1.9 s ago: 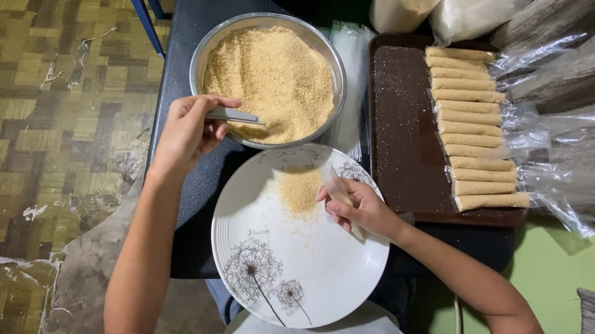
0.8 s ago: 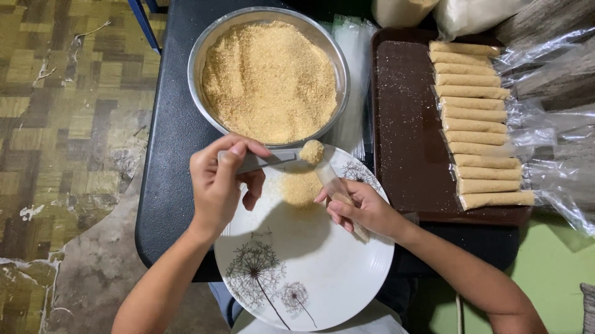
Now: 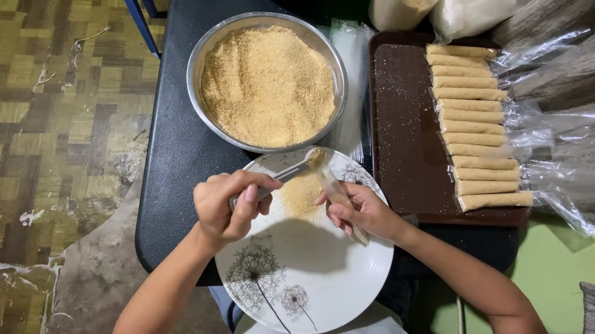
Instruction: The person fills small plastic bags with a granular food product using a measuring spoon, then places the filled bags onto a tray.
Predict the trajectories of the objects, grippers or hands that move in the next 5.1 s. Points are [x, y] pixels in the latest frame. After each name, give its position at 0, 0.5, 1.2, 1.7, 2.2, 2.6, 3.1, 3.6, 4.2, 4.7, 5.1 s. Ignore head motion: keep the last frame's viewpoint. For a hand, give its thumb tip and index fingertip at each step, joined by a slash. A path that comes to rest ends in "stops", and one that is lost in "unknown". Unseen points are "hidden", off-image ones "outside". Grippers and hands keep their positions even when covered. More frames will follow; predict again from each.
gray measuring spoon: [284, 174] [289, 188] [298, 204] [253, 126] [243, 130] [242, 132] [242, 132] [261, 155] [273, 169] [281, 180] [286, 188]
narrow clear plastic bag: [342, 203] [342, 203] [342, 204] [352, 220] [346, 215] [343, 210] [341, 207] stops
left hand: [250, 185]/[277, 182] [263, 214]/[285, 205] [285, 242]/[301, 225] [251, 146]/[260, 133] [230, 123]/[244, 124] [218, 117]/[242, 121] [209, 118]/[234, 123] [225, 139]/[249, 150] [238, 167]/[263, 176] [253, 191]/[276, 194] [261, 211]/[283, 207]
right hand: [332, 207]/[320, 204] [331, 207]/[320, 203] [331, 208]/[319, 203] [342, 239]/[338, 231] [333, 221]/[319, 212] [331, 216]/[318, 209] stops

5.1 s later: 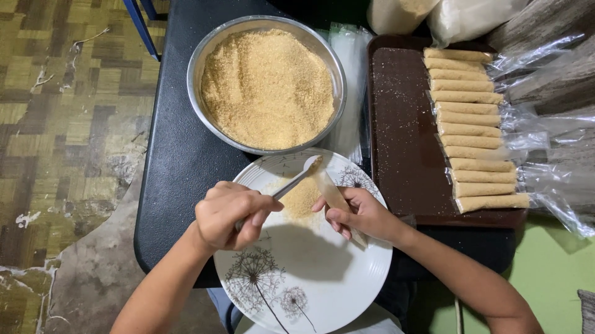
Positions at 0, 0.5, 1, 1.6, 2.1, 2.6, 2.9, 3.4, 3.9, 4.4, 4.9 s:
gray measuring spoon: [285, 189] [295, 203] [281, 181] [244, 130] [242, 134] [261, 155] [276, 172] [284, 187] [296, 203] [301, 206] [270, 180]
narrow clear plastic bag: [339, 205] [339, 206] [348, 205] [354, 208] [345, 205] [341, 204] [340, 203] [340, 203] [341, 204] [342, 203] [351, 212]
left hand: [261, 211]/[283, 208] [285, 244]/[296, 226] [251, 226]/[269, 209] [236, 133]/[242, 132] [219, 121]/[243, 127] [221, 146]/[248, 156] [242, 174]/[269, 181] [256, 203]/[280, 201] [278, 255]/[295, 228] [286, 258]/[299, 232] [242, 224]/[268, 205]
right hand: [328, 213]/[318, 209] [328, 214]/[319, 210] [338, 216]/[330, 212] [344, 220]/[336, 214] [333, 210]/[323, 206] [326, 213]/[318, 206] [327, 211]/[318, 206] [328, 212]/[319, 208] [328, 215]/[320, 209] [330, 215]/[321, 209] [346, 234]/[339, 234]

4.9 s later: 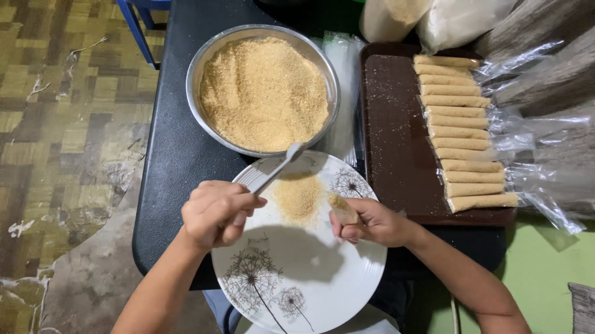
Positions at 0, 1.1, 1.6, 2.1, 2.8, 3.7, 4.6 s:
gray measuring spoon: [267, 180] [269, 176] [273, 179] [274, 178] stops
narrow clear plastic bag: [345, 212] [454, 199] [481, 205] [493, 218] [490, 207] [492, 207] [483, 210]
left hand: [240, 222]/[264, 204] [242, 199]/[262, 196] [249, 201]/[266, 197] [249, 199]/[264, 195] [255, 195]/[271, 194] stops
right hand: [341, 234]/[334, 234] [526, 163]/[498, 169] [579, 183]/[533, 176] [518, 235]/[521, 207] [519, 209]/[512, 205] [471, 215]/[471, 205] [538, 205]/[542, 187]

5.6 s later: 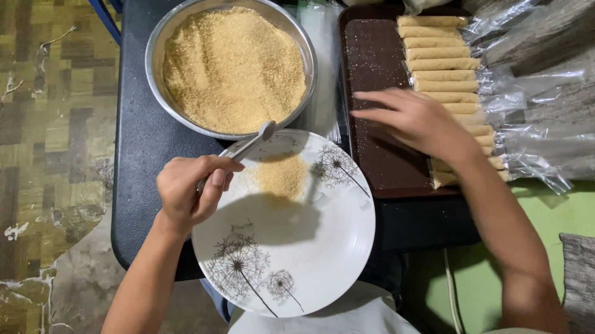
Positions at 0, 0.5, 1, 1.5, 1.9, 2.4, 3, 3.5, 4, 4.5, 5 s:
gray measuring spoon: [239, 155] [235, 152] [234, 152] [205, 167] [261, 192] [278, 188] [271, 188] [267, 184] [268, 197] [271, 193] [253, 181]
narrow clear plastic bag: hidden hidden [323, 78] [380, 133] [382, 244] [352, 231] [357, 221] [362, 209] [363, 211] [365, 213] [371, 210]
left hand: [217, 171]/[241, 166] [221, 167]/[241, 165] [220, 167]/[240, 166] [177, 157]/[185, 184] [259, 155]/[274, 161] [289, 160]/[288, 160] [278, 169]/[275, 169] [270, 164]/[273, 156] [277, 175]/[288, 165] [284, 183]/[292, 182] [263, 170]/[273, 168]
right hand: [388, 122]/[357, 114] [327, 113]/[325, 105] [331, 112]/[326, 108] [403, 71]/[389, 77] [331, 159]/[322, 172] [306, 153]/[297, 165] [301, 176]/[292, 175] [317, 171]/[302, 180] [316, 175]/[298, 178] [312, 189]/[299, 188] [313, 183]/[300, 178]

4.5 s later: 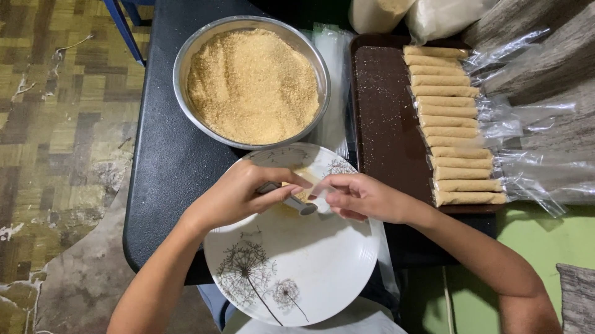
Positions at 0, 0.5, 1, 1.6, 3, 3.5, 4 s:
gray measuring spoon: [287, 199] [272, 186] [289, 202] [260, 161] [204, 62] [240, 99] [198, 94]
narrow clear plastic bag: [375, 223] [379, 221] [379, 226] [378, 231] stops
left hand: [301, 190]/[307, 190] [282, 176]/[291, 176] [304, 191]/[316, 183] [247, 156]/[261, 153] [203, 66]/[214, 64] [226, 96]/[231, 98] [205, 97]/[209, 91]
right hand: [325, 197]/[310, 197] [324, 192]/[312, 188] [318, 194]/[308, 190] [319, 206]/[310, 192] [319, 196]/[312, 194] [316, 201]/[309, 200] [315, 205]/[306, 201]

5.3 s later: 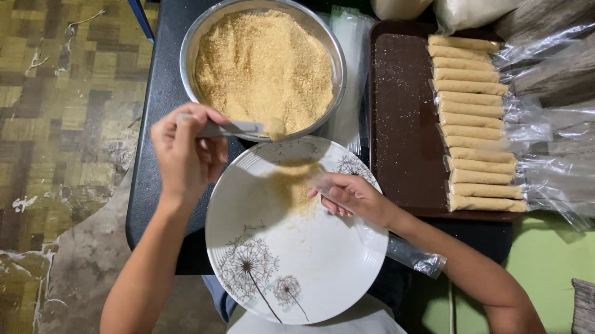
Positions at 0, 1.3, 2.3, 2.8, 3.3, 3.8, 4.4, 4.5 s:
gray measuring spoon: [234, 128] [285, 191] [235, 127] [231, 126] [227, 120] [251, 144] [277, 175] [278, 178]
left hand: [199, 113]/[225, 120] [269, 215]/[285, 211] [234, 134]/[244, 130] [208, 113]/[228, 120] [203, 109]/[222, 113] [221, 136]/[242, 146] [255, 183]/[271, 186] [255, 187]/[272, 189]
right hand: [329, 188]/[312, 195] [338, 183]/[319, 191] [330, 211]/[319, 205] [334, 188]/[313, 201] [333, 187]/[313, 200] [337, 183]/[314, 195] [341, 176]/[318, 191] [341, 176]/[318, 191]

